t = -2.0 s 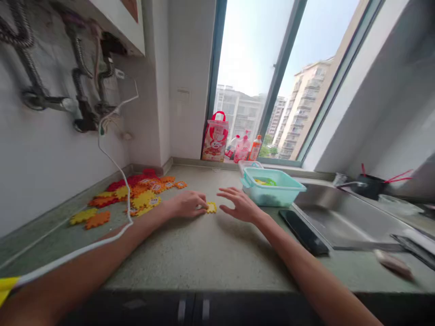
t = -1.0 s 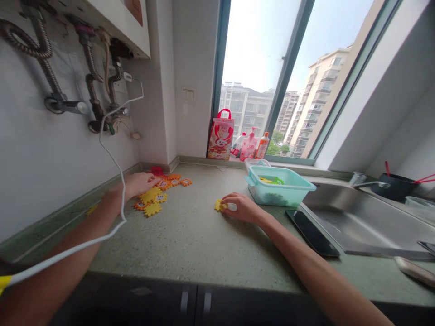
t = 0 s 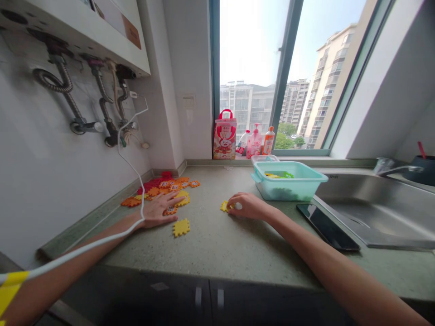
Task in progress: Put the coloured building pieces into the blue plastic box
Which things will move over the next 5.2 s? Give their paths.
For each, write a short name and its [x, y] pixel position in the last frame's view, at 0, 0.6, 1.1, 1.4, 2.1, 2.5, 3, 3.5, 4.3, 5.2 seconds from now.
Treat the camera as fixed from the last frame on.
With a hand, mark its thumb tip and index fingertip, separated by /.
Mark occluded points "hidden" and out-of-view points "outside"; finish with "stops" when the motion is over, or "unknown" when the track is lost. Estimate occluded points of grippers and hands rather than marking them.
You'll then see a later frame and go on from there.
yellow building piece: [225, 206] [191, 220] [192, 220] [219, 212] [228, 194] [221, 198] [228, 186] [222, 200] hidden hidden
yellow building piece: [181, 227] [181, 227] [191, 223] [217, 214] [228, 196] [221, 200] [228, 188] [222, 202] hidden hidden
yellow building piece: [182, 197] [212, 192] [211, 192] [211, 193] [222, 202] [220, 202] [228, 188] [222, 203] hidden hidden
yellow building piece: hidden hidden hidden hidden hidden [206, 195] [218, 202] [220, 205] hidden hidden
yellow building piece: hidden hidden hidden hidden hidden hidden [207, 188] [209, 191] [217, 197] [226, 202]
left hand: [179, 217]/[184, 199] [211, 203]/[215, 191] [207, 201]/[212, 192] [208, 201]/[211, 191] [207, 204]/[219, 202] [209, 203]/[208, 192] [213, 209]/[216, 195] [213, 206]/[212, 192] [213, 207]/[217, 195] [177, 200]/[180, 196]
right hand: [229, 211]/[227, 209] [194, 232]/[185, 223] [199, 231]/[194, 226] [222, 220]/[216, 211] [228, 201]/[226, 195] [222, 205]/[220, 200] [227, 193]/[227, 187] [224, 206]/[221, 199] [273, 166]/[275, 159] [230, 206]/[228, 201]

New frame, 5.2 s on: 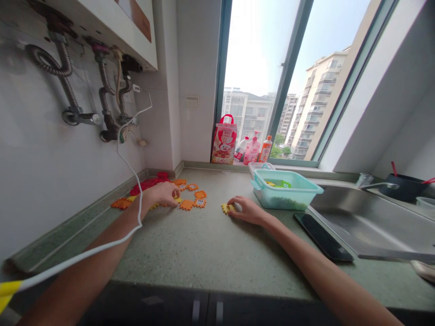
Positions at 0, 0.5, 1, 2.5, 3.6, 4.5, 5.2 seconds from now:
yellow building piece: [226, 208] [229, 203] [222, 202] [232, 199] [235, 196] [218, 216] [218, 215]
yellow building piece: [177, 200] [195, 197] [217, 216] [232, 201] [235, 198] [218, 218] [218, 216]
yellow building piece: [152, 203] [152, 203] [152, 203] [218, 218] [236, 199] [219, 219] [218, 217]
left hand: [175, 204]/[178, 199] [197, 205]/[199, 200] [207, 208]/[205, 205] [217, 223]/[221, 216] [136, 201]/[130, 198] [207, 234]/[217, 223] [173, 192]/[168, 187]
right hand: [230, 213]/[228, 207] [230, 207]/[230, 202] [223, 208]/[224, 202] [231, 205]/[230, 199] [240, 201]/[236, 193] [221, 216]/[221, 212] [222, 222]/[223, 218]

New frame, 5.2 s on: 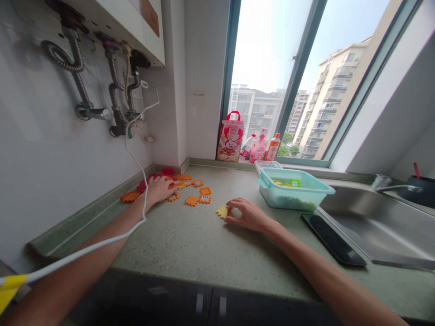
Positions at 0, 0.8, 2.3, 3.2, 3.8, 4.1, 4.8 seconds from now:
yellow building piece: [222, 212] [286, 167] hidden hidden hidden hidden hidden
yellow building piece: [222, 213] [286, 168] hidden hidden hidden hidden hidden
yellow building piece: [222, 214] [286, 169] hidden hidden hidden hidden hidden
yellow building piece: hidden [183, 187] [281, 169] hidden hidden hidden hidden
orange building piece with white centre: [205, 199] [205, 199] [205, 199] [205, 199] [221, 195] [239, 197] [228, 192]
orange building piece: [192, 200] [192, 200] [192, 200] [192, 200] [192, 200] [232, 195] [222, 190]
orange building piece: hidden hidden hidden [200, 207] [207, 206] [219, 205] [214, 204]
left hand: [178, 188]/[173, 183] [181, 191]/[179, 193] [182, 188]/[185, 186] [199, 211]/[196, 214] [202, 210]/[208, 202] [212, 211]/[221, 204] [211, 210]/[222, 203]
right hand: [226, 219]/[228, 215] [286, 172]/[288, 167] [283, 175]/[287, 175] [222, 214]/[216, 203] [223, 206]/[220, 196] [238, 202]/[235, 200] [235, 201]/[231, 199]

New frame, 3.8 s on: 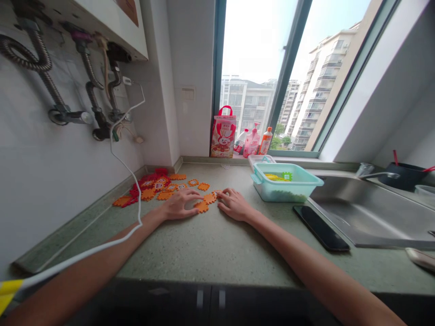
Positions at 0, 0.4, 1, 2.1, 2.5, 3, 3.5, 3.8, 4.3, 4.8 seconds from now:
orange building piece with white centre: [216, 195] [236, 195] [219, 190] [214, 198] [212, 187] [194, 211] [239, 175] [281, 168] hidden hidden
orange building piece: [209, 198] [224, 199] [220, 199] [218, 203] [220, 192] [210, 222] [244, 178] [283, 169] hidden hidden
orange building piece: [202, 207] [214, 205] [210, 205] [207, 208] [207, 208] [209, 224] [244, 180] [283, 170] hidden hidden
orange building piece: [203, 187] [203, 187] [203, 187] [203, 187] [203, 189] [203, 191] [207, 192] [211, 196] [211, 198] [226, 194]
orange ring building piece: [193, 182] [193, 182] [193, 182] [193, 182] [193, 182] [193, 182] [193, 182] [193, 182] [202, 186] [212, 190]
left hand: [198, 210]/[204, 201] [208, 210]/[217, 203] [207, 209]/[217, 201] [205, 195]/[206, 189] [211, 205]/[214, 201] [201, 192]/[208, 195] [204, 197]/[210, 197] [205, 206]/[214, 202] [195, 193]/[196, 182] [204, 206]/[210, 192]
right hand: [219, 204]/[216, 194] [234, 199]/[231, 197] [231, 198]/[226, 197] [224, 208]/[221, 205] [222, 198]/[220, 192] [218, 233]/[212, 223] [245, 185]/[244, 179] [277, 171]/[284, 168] [220, 205]/[216, 192] [227, 199]/[225, 193]

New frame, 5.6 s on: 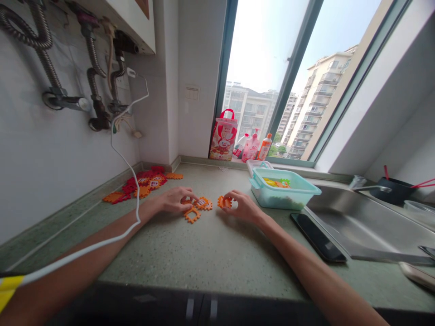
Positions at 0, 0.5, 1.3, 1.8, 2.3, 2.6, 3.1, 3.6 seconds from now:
orange building piece: [224, 202] [214, 210] [289, 174] hidden hidden hidden hidden hidden
orange ring building piece: [224, 204] [213, 212] [290, 175] hidden hidden hidden hidden hidden
orange building piece with white centre: [204, 204] [209, 208] [219, 215] [219, 214] [216, 211] [220, 210] [209, 211] [258, 172]
orange square frame building piece: [192, 216] [202, 223] [202, 223] [202, 223] [212, 215] [218, 213] [206, 214] [261, 174]
orange building piece: hidden [197, 214] [198, 214] [198, 211] [203, 208] [200, 208] [204, 213] [258, 173]
orange building piece: [177, 177] [177, 177] [177, 177] [177, 177] [177, 177] [177, 177] [181, 179] [185, 182]
left hand: [192, 206]/[198, 203] [202, 209]/[207, 198] [199, 209]/[202, 204] [195, 220]/[198, 207] [203, 219]/[199, 205] [198, 214]/[198, 206] [187, 187]/[183, 177] [192, 191]/[189, 183]
right hand: [224, 208]/[224, 203] [215, 214]/[212, 209] [284, 173]/[292, 174] [219, 219]/[215, 213] [215, 214]/[214, 208] [220, 216]/[219, 209] [208, 217]/[206, 211] [260, 180]/[259, 172]

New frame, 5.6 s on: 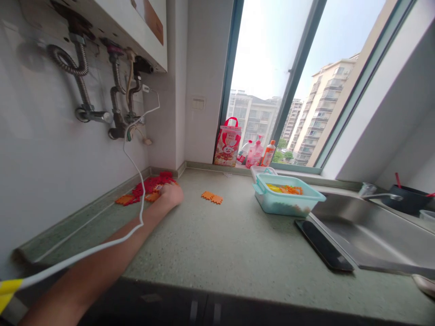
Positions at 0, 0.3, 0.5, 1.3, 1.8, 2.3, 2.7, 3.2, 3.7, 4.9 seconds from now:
orange building piece: [216, 199] [216, 199] [216, 199] [229, 194] [220, 200] [227, 201] [280, 185] hidden hidden hidden
orange building piece: [207, 196] [207, 196] [214, 197] [223, 205] [221, 202] [228, 203] [280, 186] hidden hidden hidden
orange building piece with white centre: hidden hidden hidden [212, 213] [212, 213] [228, 204] [280, 187] hidden hidden hidden
orange ring building piece: hidden hidden hidden hidden [207, 196] [208, 196] [212, 195] [212, 196] [227, 203] [270, 173]
orange building piece: hidden hidden hidden hidden hidden [202, 204] [203, 203] [205, 203] [214, 210] [270, 175]
red building piece: hidden hidden hidden hidden hidden hidden hidden [200, 197] [207, 202] [199, 195]
left hand: [184, 192]/[178, 191] [199, 199]/[196, 199] [207, 197]/[206, 194] [208, 208]/[218, 203] [209, 202]/[209, 198] [203, 196]/[211, 197] [204, 197]/[211, 194] [199, 201]/[209, 198] [208, 209]/[215, 204] unknown

